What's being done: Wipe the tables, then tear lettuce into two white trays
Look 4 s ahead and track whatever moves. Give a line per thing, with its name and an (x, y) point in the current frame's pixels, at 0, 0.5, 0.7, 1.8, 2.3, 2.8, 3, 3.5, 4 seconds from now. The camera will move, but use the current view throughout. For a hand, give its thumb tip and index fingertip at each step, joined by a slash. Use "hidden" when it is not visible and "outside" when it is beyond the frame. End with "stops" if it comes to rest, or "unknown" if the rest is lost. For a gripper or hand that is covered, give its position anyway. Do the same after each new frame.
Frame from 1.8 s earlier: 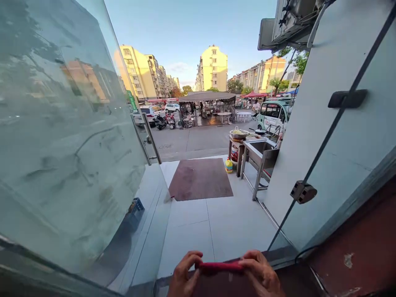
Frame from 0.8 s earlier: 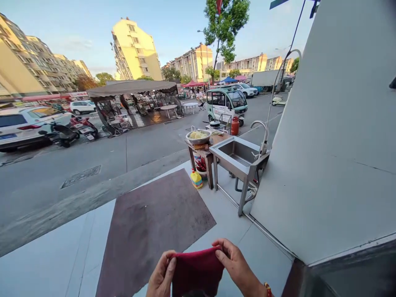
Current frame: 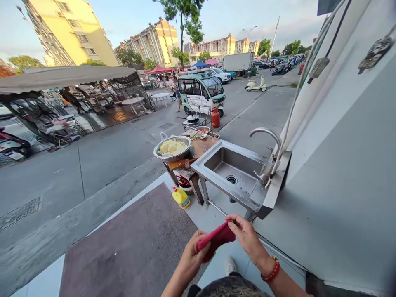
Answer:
red cloth: (217, 238) (203, 185) (213, 179) (207, 170) (213, 140) (219, 138) (231, 141) (252, 151) (227, 153)
left hand: (212, 243)/(215, 246) (200, 179)/(206, 178) (191, 168)/(198, 169) (197, 155)/(197, 160) (205, 153)/(204, 149) (208, 151)/(206, 148) (206, 151)/(205, 149) (205, 153)/(204, 151) (211, 150)/(210, 148)
right hand: (227, 223)/(224, 222) (204, 188)/(207, 179) (217, 176)/(217, 173) (211, 171)/(207, 172) (213, 142)/(212, 140) (220, 140)/(218, 139) (235, 144)/(232, 143) (247, 151)/(249, 150) (229, 153)/(231, 150)

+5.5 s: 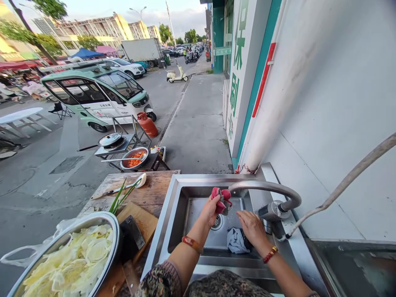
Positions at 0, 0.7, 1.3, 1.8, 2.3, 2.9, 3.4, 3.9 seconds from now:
right hand: (241, 217)/(235, 213) (240, 207)/(235, 200) (238, 213)/(236, 202) (239, 215)/(235, 213) (241, 217)/(236, 215) (237, 197)/(233, 193) (225, 193)/(219, 192) (219, 196)/(213, 188)

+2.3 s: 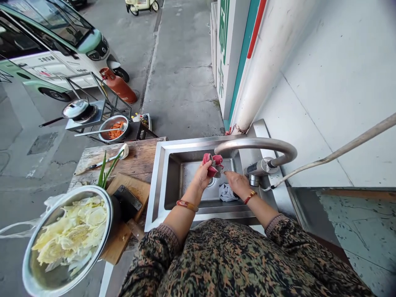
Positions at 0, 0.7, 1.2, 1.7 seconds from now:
red cloth: (213, 165) (207, 162) (209, 163) (203, 164)
left hand: (213, 159)/(211, 158) (207, 156)/(206, 156) (208, 165)/(207, 157) (203, 166)/(202, 160)
right hand: (227, 175)/(223, 174) (223, 158)/(219, 155) (210, 156)/(204, 156) (204, 159)/(197, 152)

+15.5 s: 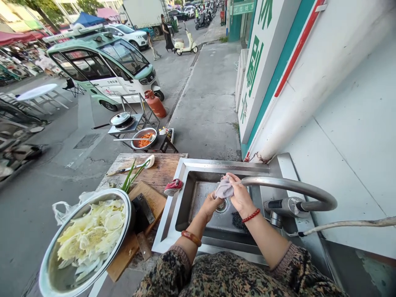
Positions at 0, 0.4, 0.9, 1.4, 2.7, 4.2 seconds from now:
light grey cloth: (224, 189) (218, 199) (212, 206) (213, 205) (214, 210) hidden
right hand: (229, 178)/(228, 175) (218, 204)/(214, 203) (255, 197)/(255, 189) (247, 200)/(253, 188) (253, 207)/(251, 208) (215, 226)/(221, 220)

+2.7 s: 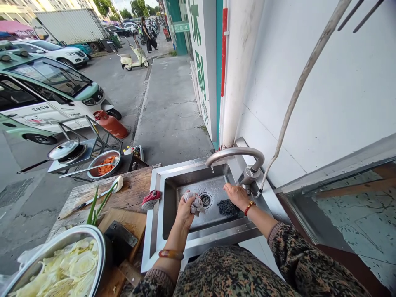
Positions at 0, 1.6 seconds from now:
left hand: (196, 197)/(189, 191) (194, 207)/(207, 194)
right hand: (226, 188)/(225, 190) (193, 212)/(198, 206)

